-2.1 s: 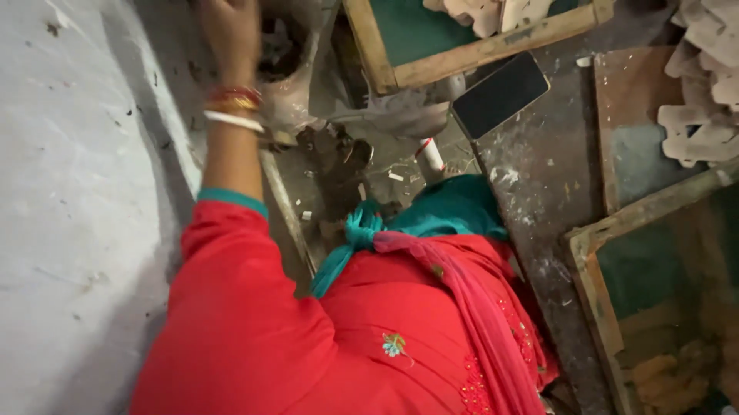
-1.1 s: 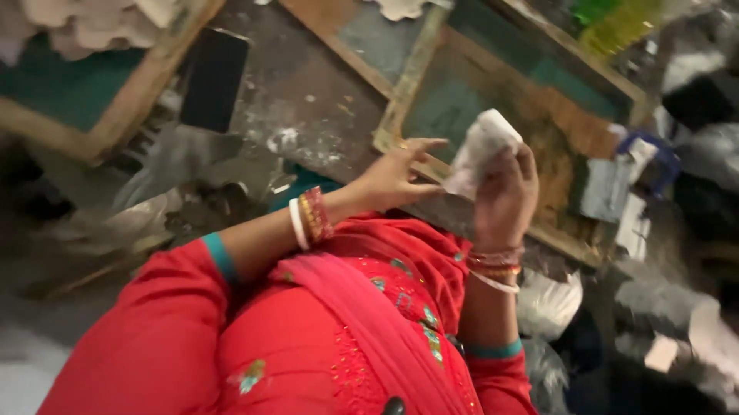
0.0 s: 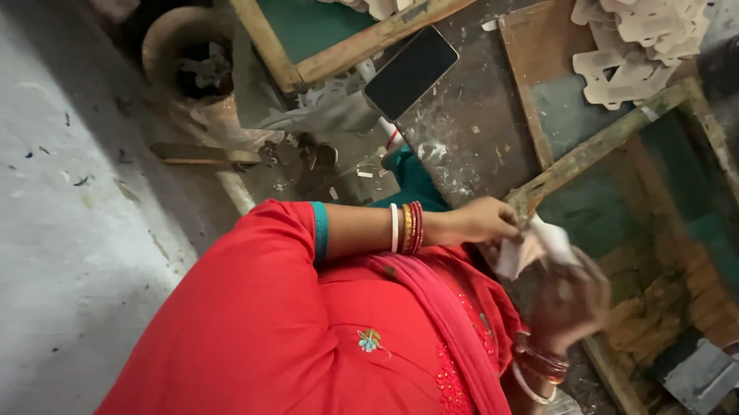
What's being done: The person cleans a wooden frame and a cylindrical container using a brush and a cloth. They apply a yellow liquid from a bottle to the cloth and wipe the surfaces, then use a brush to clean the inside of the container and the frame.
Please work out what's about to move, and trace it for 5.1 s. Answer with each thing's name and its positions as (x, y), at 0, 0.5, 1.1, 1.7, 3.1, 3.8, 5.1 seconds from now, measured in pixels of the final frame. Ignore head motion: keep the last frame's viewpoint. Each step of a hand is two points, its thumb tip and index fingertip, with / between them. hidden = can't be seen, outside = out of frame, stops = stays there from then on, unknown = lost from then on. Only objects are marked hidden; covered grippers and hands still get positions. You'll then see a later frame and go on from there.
white cloth rag: (538, 244) (563, 268) (573, 302) (547, 254) (554, 247) (587, 286) outside
left hand: (520, 238)/(518, 238) (400, 179)/(403, 172) (233, 38)/(229, 22) (210, 63)/(222, 62) (468, 175)/(476, 175) (543, 253)/(566, 240) outside
right hand: (563, 258)/(574, 260) (568, 273)/(585, 283) (586, 324)/(588, 302) (514, 268)/(537, 254) (516, 259)/(543, 242) (594, 304)/(637, 293) outside

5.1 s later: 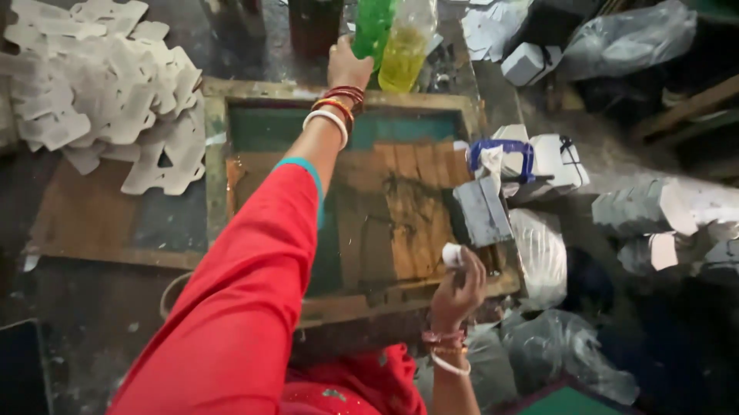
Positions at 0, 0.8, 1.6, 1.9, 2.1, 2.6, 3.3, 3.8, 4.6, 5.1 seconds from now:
white cloth rag: (453, 256) (451, 258) (365, 318) (382, 315) (420, 318) (449, 259) (453, 246) (452, 246) (291, 269) (276, 271)
blue-capped clear bottle of yellow liquid: (408, 44) (408, 44) (408, 44) (408, 44) (408, 44) (408, 44) (412, 24) (329, 53) (166, 270) (144, 268)
left hand: (369, 52)/(350, 38) (366, 55)/(361, 35) (272, 339)/(335, 291) (260, 338)/(337, 304) (270, 338)/(343, 299) (367, 260)/(367, 234) (436, 36)/(399, 15) (300, 37)/(296, 36) (160, 324)/(193, 267) (166, 301)/(203, 269)
right hand: (457, 265)/(464, 249) (455, 265)/(460, 251) (374, 326)/(377, 305) (387, 303)/(381, 288) (430, 313)/(429, 291) (447, 265)/(455, 251) (454, 255)/(463, 240) (451, 250)/(462, 236) (301, 261)/(294, 237) (294, 269)/(284, 247)

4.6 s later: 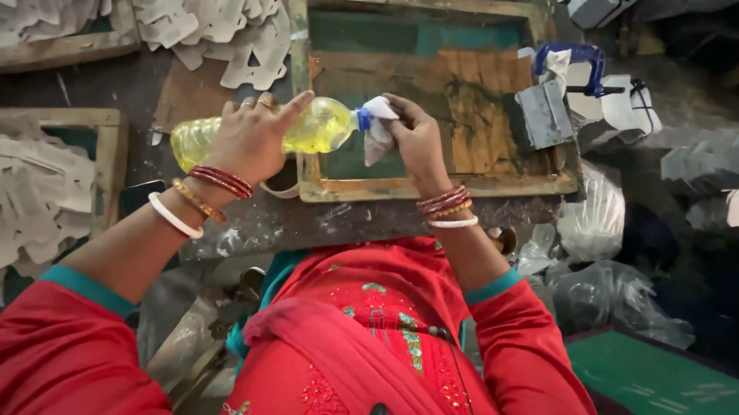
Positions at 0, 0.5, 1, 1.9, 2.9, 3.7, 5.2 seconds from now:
white cloth rag: (379, 127) (357, 145) (354, 146) (351, 139) (355, 111) (396, 81) (338, 57)
blue-capped clear bottle of yellow liquid: (268, 131) (252, 126) (249, 121) (242, 125) (158, 145) stops
left hand: (278, 144)/(310, 93) (282, 128)/(312, 105) (284, 125)/(312, 103) (272, 123)/(299, 102) (211, 194)/(162, 189) (246, 212)/(238, 221) (248, 213)/(238, 223)
right hand: (389, 117)/(384, 97) (374, 143)/(365, 125) (372, 144)/(362, 127) (368, 135)/(358, 120) (363, 120)/(350, 109) (403, 88)/(399, 89) (348, 65)/(337, 50)

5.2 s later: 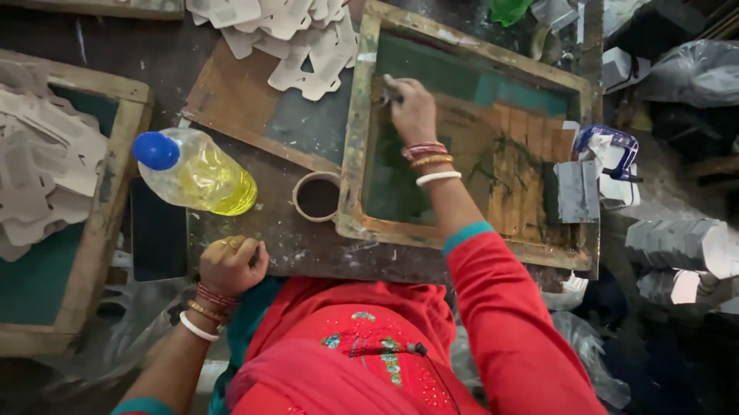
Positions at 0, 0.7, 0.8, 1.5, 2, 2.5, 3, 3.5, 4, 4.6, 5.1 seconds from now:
white cloth rag: (390, 89) (369, 197) (368, 204) (464, 148) (440, 217) (422, 206) (399, 202) (403, 182) (364, 199) (452, 215) (488, 176)
right hand: (398, 100)/(391, 81) (388, 206)/(363, 202) (388, 220)/(368, 215) (476, 140)/(467, 128) (451, 218)/(438, 209) (438, 199)/(420, 200) (412, 205)/(399, 201) (418, 181)/(399, 184) (371, 203)/(363, 195) (460, 232)/(447, 226) (493, 177)/(487, 173)

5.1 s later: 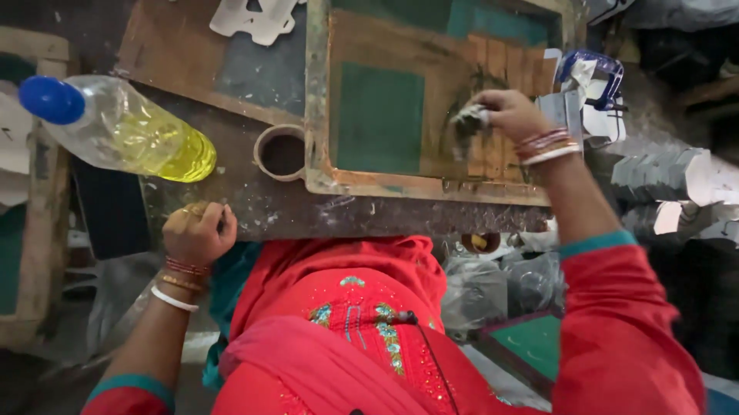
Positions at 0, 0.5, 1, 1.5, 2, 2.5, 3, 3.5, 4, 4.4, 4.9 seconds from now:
white cloth rag: (466, 124) (444, 123) (430, 82) (441, 71) (378, 124) (352, 149) (383, 163) (375, 133) (374, 121) (337, 125) (465, 186)
right hand: (472, 125)/(465, 121) (461, 143)/(441, 131) (443, 103)/(429, 101) (459, 67)/(443, 55) (390, 128)/(381, 115) (380, 136)/(359, 133) (405, 155)/(388, 152) (396, 125)/(379, 122) (387, 123)/(370, 119) (354, 122)/(337, 120) (479, 187)/(460, 188)

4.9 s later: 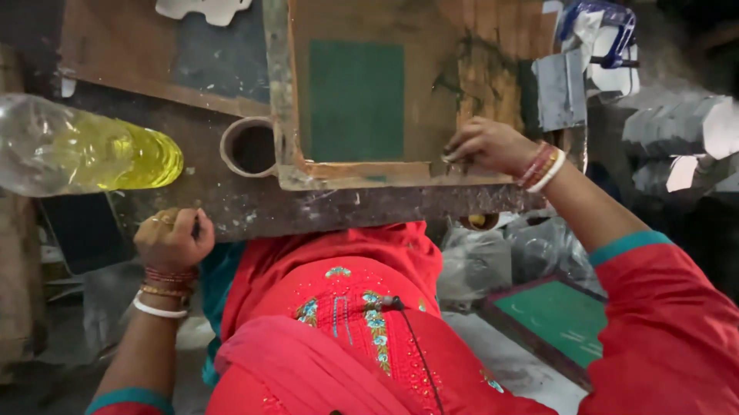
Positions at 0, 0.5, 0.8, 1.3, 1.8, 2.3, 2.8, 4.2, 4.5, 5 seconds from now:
white cloth rag: (455, 159) (472, 37) (464, 37) (452, 132) (449, 29) (443, 136) (470, 27) (447, 42) (455, 106) (474, 153)
right hand: (470, 158)/(450, 162) (489, 30)/(485, 13) (477, 47)/(461, 30) (466, 140)/(455, 126) (465, 23)/(452, 13) (455, 141)/(439, 125) (481, 28)/(468, 7) (457, 54)/(439, 44) (466, 117)/(453, 103) (486, 148)/(470, 141)

